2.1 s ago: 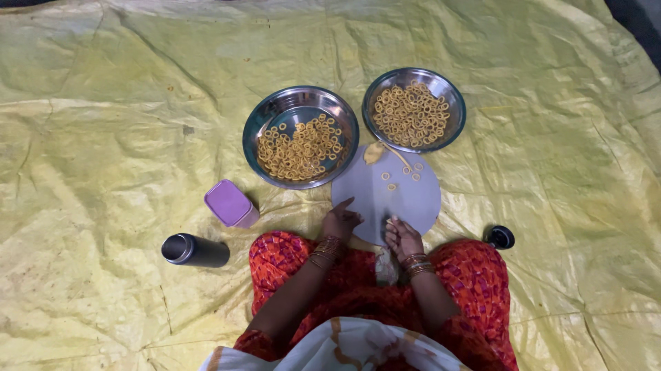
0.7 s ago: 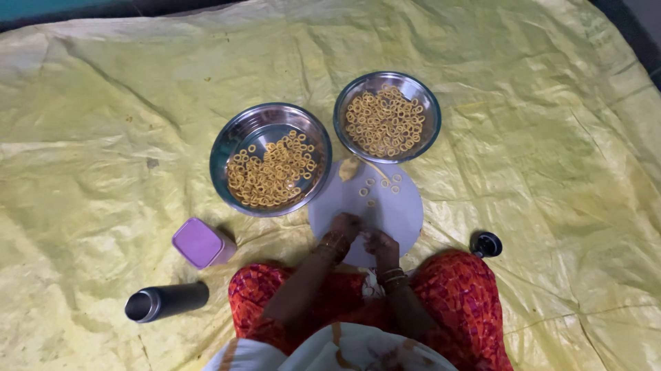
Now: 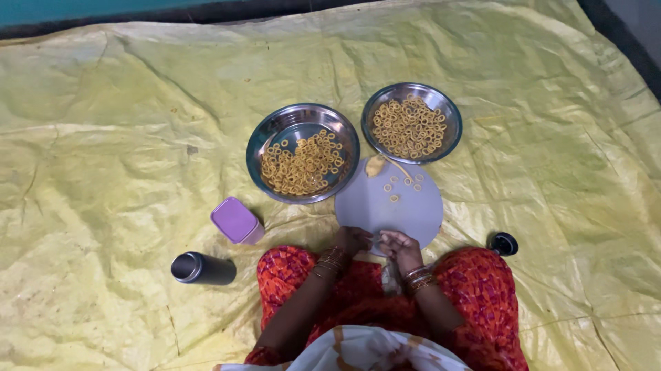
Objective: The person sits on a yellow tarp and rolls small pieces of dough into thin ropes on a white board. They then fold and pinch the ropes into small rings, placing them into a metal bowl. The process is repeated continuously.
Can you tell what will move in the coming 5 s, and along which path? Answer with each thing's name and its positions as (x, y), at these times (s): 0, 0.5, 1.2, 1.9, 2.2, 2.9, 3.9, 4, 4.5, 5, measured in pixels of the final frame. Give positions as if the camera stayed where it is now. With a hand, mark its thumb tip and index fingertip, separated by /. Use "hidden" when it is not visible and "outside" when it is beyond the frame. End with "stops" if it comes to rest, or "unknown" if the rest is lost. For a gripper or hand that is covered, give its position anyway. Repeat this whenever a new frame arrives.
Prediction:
long dough rope: (399, 166) (399, 166) (399, 166) (399, 166) (399, 166) (399, 166) (399, 166) (399, 166) (393, 165) (382, 193)
small dough ring: (377, 238) (374, 234) (385, 225) (388, 223) (394, 223) (383, 226) (401, 196) (402, 190) hidden hidden
left hand: (367, 244)/(371, 237) (366, 237)/(368, 232) (377, 228)/(381, 218) (385, 226)/(385, 211) (379, 226)/(387, 215) (378, 228)/(372, 201) (361, 220)/(359, 208) (360, 221)/(358, 209) (360, 231)/(359, 214) (359, 225)/(358, 213)
right hand: (385, 237)/(381, 235) (382, 234)/(377, 233) (393, 222)/(388, 224) (395, 225)/(388, 225) (403, 221)/(387, 227) (393, 228)/(383, 226) (407, 196)/(404, 192) (406, 191)/(404, 187) (402, 171)/(403, 166) (395, 194)/(393, 191)

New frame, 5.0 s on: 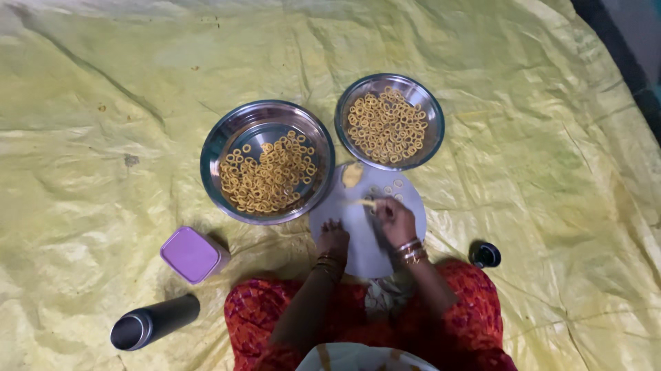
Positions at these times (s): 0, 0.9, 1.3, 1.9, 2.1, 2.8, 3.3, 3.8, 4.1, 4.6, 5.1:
long dough rope: (366, 203) (371, 259) (371, 259) (365, 247) (364, 241) (370, 236) (373, 238) (375, 243) (382, 235) (379, 238) (376, 240)
small dough ring: (370, 196) (370, 196) (379, 184) stops
left hand: (339, 232)/(337, 218) (339, 232)/(339, 219) (339, 233)/(339, 218) (336, 230)/(339, 218) (331, 238)/(341, 221) (351, 237)/(352, 232) (348, 221)/(353, 218) (338, 215)/(346, 208) (339, 213)/(345, 205) (341, 208)/(342, 200) (341, 204)/(345, 199)
right hand: (381, 207)/(378, 203) (383, 201)/(379, 189) (377, 204)/(376, 190) (382, 258)/(382, 250) (377, 259)/(379, 241) (363, 270)/(378, 240) (341, 261)/(359, 229) (335, 251)/(357, 221) (338, 234)/(364, 207) (333, 247)/(352, 215) (329, 257)/(346, 223)

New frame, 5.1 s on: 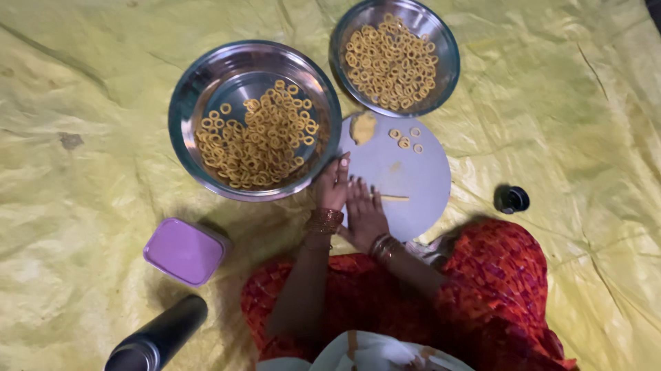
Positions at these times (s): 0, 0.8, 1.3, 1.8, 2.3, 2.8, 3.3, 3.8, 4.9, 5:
long dough rope: (381, 196) (379, 187) (382, 181) (384, 206) (380, 178) (369, 180) (366, 180) (362, 171) (369, 194) (371, 195)
left hand: (345, 162)/(348, 154) (355, 171)/(355, 165) (362, 180)/(359, 169) (374, 198)/(363, 184) (363, 182)/(357, 168) (360, 211)/(341, 168) (338, 209)/(326, 179) (330, 220)/(324, 191) (369, 193)/(362, 189) (367, 194)/(361, 191)
right hand: (337, 225)/(352, 183) (362, 199)/(391, 165) (363, 188)/(395, 156) (394, 214)/(393, 199) (364, 204)/(390, 166) (361, 206)/(383, 169) (365, 212)/(379, 180) (342, 200)/(355, 165) (378, 192)/(371, 190) (378, 193)/(371, 191)

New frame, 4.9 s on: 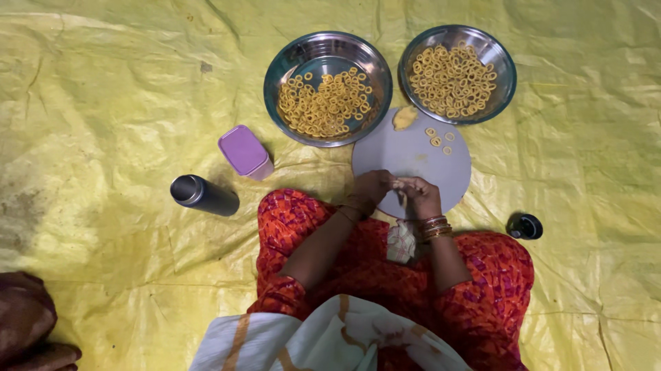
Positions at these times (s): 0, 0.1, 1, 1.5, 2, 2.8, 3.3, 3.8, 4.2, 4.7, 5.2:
long dough rope: (398, 189) (399, 190) (389, 189) (404, 176) (398, 179) (397, 182) (397, 182) (399, 183) (406, 167) (408, 167) (412, 167)
left hand: (397, 185)/(393, 182) (395, 185)/(392, 183) (387, 181)/(389, 176) (373, 190)/(372, 175) (363, 197)/(373, 178) (366, 204)/(376, 187) stops
right hand: (402, 184)/(398, 181) (402, 184)/(397, 181) (433, 156)/(432, 152) (407, 172)/(411, 167) (404, 187)/(400, 176) (410, 174)/(410, 159) (382, 183)/(396, 160) (381, 182)/(397, 161) (385, 172)/(407, 151) (385, 174)/(414, 153) (391, 176)/(421, 156)

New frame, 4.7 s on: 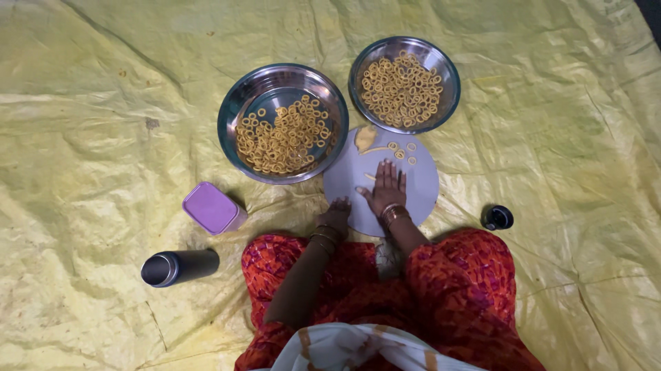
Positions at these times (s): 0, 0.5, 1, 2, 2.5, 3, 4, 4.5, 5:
long dough rope: (379, 179) (383, 179) (383, 197) (385, 184) (385, 183) (383, 181) (384, 180) (388, 181) (393, 184)
right hand: (359, 191)/(382, 165) (365, 192)/(390, 166) (380, 208)/(386, 189) (354, 192)/(366, 168) (355, 189)/(366, 166) (360, 190)/(374, 166) (362, 189)/(383, 165) (366, 192)/(389, 167) (375, 195)/(400, 172)

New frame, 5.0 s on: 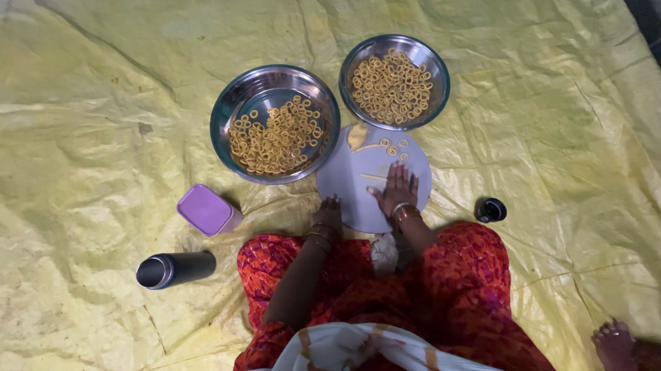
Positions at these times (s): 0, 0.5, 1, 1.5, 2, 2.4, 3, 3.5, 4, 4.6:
long dough rope: (386, 179) (392, 177) (394, 183) (390, 200) (386, 204) (379, 198) (377, 197) (380, 190) (380, 185) (380, 174)
right hand: (369, 191)/(393, 167) (376, 187)/(401, 164) (379, 194)/(407, 175) (386, 226)/(391, 205) (360, 198)/(363, 190) (352, 200)/(356, 182) (349, 201)/(356, 178) (349, 196)/(352, 173) (349, 194)/(351, 169) (349, 187)/(368, 159)

